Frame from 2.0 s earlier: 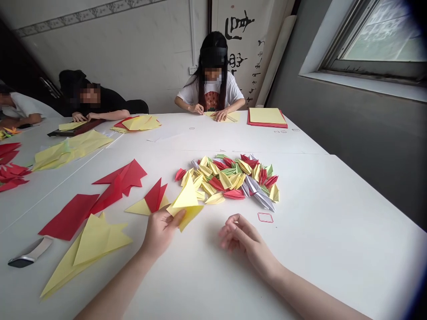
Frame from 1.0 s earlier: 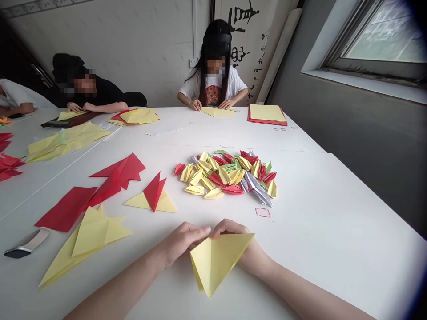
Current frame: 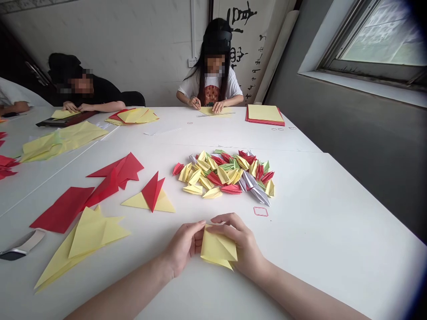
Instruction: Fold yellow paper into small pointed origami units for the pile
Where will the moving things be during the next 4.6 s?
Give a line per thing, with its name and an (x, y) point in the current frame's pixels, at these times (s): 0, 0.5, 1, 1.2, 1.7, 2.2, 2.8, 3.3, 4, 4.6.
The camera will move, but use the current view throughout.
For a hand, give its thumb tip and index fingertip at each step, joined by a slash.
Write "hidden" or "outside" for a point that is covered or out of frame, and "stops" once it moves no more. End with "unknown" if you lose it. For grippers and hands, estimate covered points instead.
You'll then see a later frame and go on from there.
yellow origami paper: (218, 248) (222, 246) (209, 226) (211, 233) (208, 231) (208, 230) (211, 227) (211, 227) (209, 236) (209, 233)
left hand: (207, 220)/(217, 233) (216, 229)/(219, 228) (208, 220)/(212, 222) (212, 225)/(217, 229) (213, 226)/(217, 231) (198, 211)/(216, 220) (202, 217)/(217, 223) (206, 218)/(220, 224) (215, 227)/(219, 228) (214, 226)/(221, 229)
right hand: (216, 241)/(207, 230) (215, 235)/(218, 215) (221, 227)/(219, 216) (221, 234)/(217, 218) (220, 231)/(221, 218) (227, 226)/(227, 224) (223, 227)/(224, 235) (224, 226)/(228, 226) (227, 219)/(219, 227) (220, 224)/(217, 222)

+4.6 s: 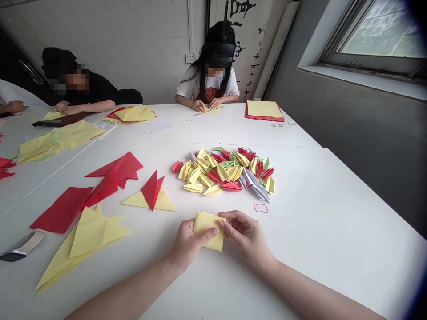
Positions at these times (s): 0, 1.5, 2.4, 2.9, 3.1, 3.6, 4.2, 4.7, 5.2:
yellow origami paper: (209, 231) (213, 231) (225, 224) (222, 222) (219, 220) (218, 221) (219, 222) (221, 230) (219, 226)
left hand: (215, 224)/(222, 227) (214, 224)/(221, 226) (227, 244)/(224, 212) (237, 281)/(222, 219) (236, 292)/(222, 226) (233, 304)/(227, 237) (217, 244)/(207, 207) (208, 230)/(213, 206) (218, 227)/(219, 200)
right hand: (220, 222)/(217, 220) (225, 227)/(219, 216) (233, 214)/(228, 212) (233, 217)/(220, 207) (226, 223)/(208, 211) (230, 219)/(216, 202) (243, 229)/(224, 204) (227, 224)/(214, 223) (226, 226)/(213, 210)

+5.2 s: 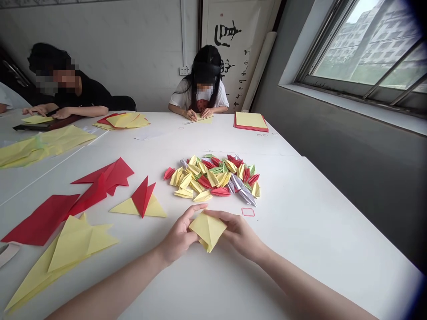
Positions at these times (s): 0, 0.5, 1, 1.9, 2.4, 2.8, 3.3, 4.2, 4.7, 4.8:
left hand: (207, 231)/(208, 205) (201, 211)/(206, 206) (202, 215)/(211, 213) (211, 223)/(213, 219) (213, 225)/(218, 220) (208, 223)/(212, 213) (208, 217)/(208, 208) (215, 229)/(212, 210) stops
right hand: (214, 230)/(203, 214) (218, 214)/(202, 213) (221, 229)/(204, 220) (214, 230)/(206, 222) (208, 224)/(210, 225) (215, 226)/(207, 219) (213, 219)/(205, 219) (207, 219)/(212, 222) (212, 220)/(209, 220) (213, 220)/(209, 220)

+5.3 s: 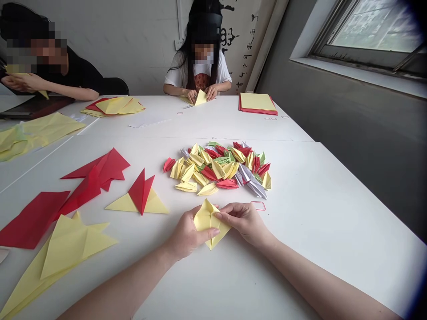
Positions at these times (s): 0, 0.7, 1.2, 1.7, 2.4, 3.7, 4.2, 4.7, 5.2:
yellow origami paper: (211, 223) (213, 223) (214, 221) (215, 219) (217, 221) (218, 223) (217, 219) (212, 231) (212, 233)
left hand: (221, 228)/(219, 207) (221, 228)/(218, 204) (215, 214)/(211, 203) (223, 228)/(220, 210) (223, 236)/(222, 219) (219, 216)/(223, 222) (224, 240)/(227, 234) (205, 206)/(204, 215) (203, 205)/(205, 214)
right hand: (217, 214)/(216, 217) (217, 214)/(224, 219) (222, 210)/(226, 215) (221, 209)/(228, 214) (221, 210)/(227, 218) (225, 213)/(225, 218) (220, 211)/(228, 216) (213, 216)/(215, 225) (210, 224)/(213, 233)

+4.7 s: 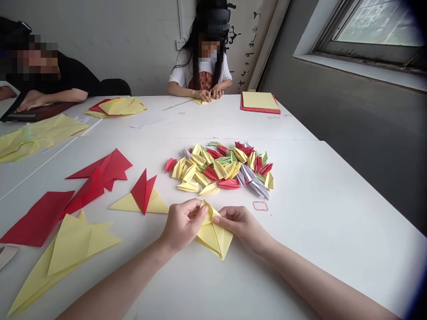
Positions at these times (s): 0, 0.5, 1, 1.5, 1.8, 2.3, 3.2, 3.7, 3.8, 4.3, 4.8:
yellow origami paper: (214, 231) (214, 233) (216, 236) (216, 237) (217, 239) (219, 239) (218, 241) (215, 239) stops
left hand: (207, 206)/(206, 215) (204, 206)/(207, 214) (205, 203)/(205, 213) (216, 214)/(212, 221) (208, 202)/(202, 214) (219, 223)/(217, 217) (207, 201)/(210, 223) (214, 212)/(204, 226) (211, 207)/(198, 224) (214, 214)/(196, 225) (212, 210)/(212, 222)
right hand: (215, 216)/(216, 226) (212, 224)/(215, 233) (212, 228)/(215, 232) (211, 228)/(218, 233) (211, 232)/(219, 236) (211, 229)/(220, 238) (210, 231)/(218, 238) (210, 228)/(217, 238) (211, 226)/(218, 239) (211, 225)/(212, 232) (212, 222)/(218, 237)

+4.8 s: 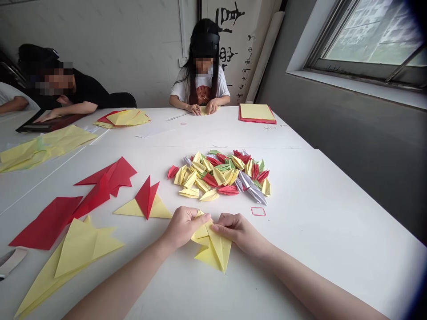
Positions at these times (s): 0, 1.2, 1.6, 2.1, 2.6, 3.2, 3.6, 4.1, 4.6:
yellow origami paper: (212, 242) (220, 228) (212, 222) (211, 223) (211, 232) (211, 233) (212, 233) (212, 234) (208, 233)
left hand: (212, 214)/(211, 226) (208, 226)/(221, 217) (213, 217)/(211, 215) (213, 218)/(208, 218) (208, 208)/(201, 220) (207, 209)/(198, 222) (206, 208)/(196, 224) (214, 218)/(200, 231) (199, 205)/(200, 228)
right hand: (212, 225)/(218, 240) (217, 217)/(218, 235) (224, 214)/(218, 226) (216, 221)/(211, 229) (211, 225)/(216, 237) (211, 227)/(221, 237) (212, 228)/(222, 239) (212, 229)/(221, 240) (211, 231)/(221, 239)

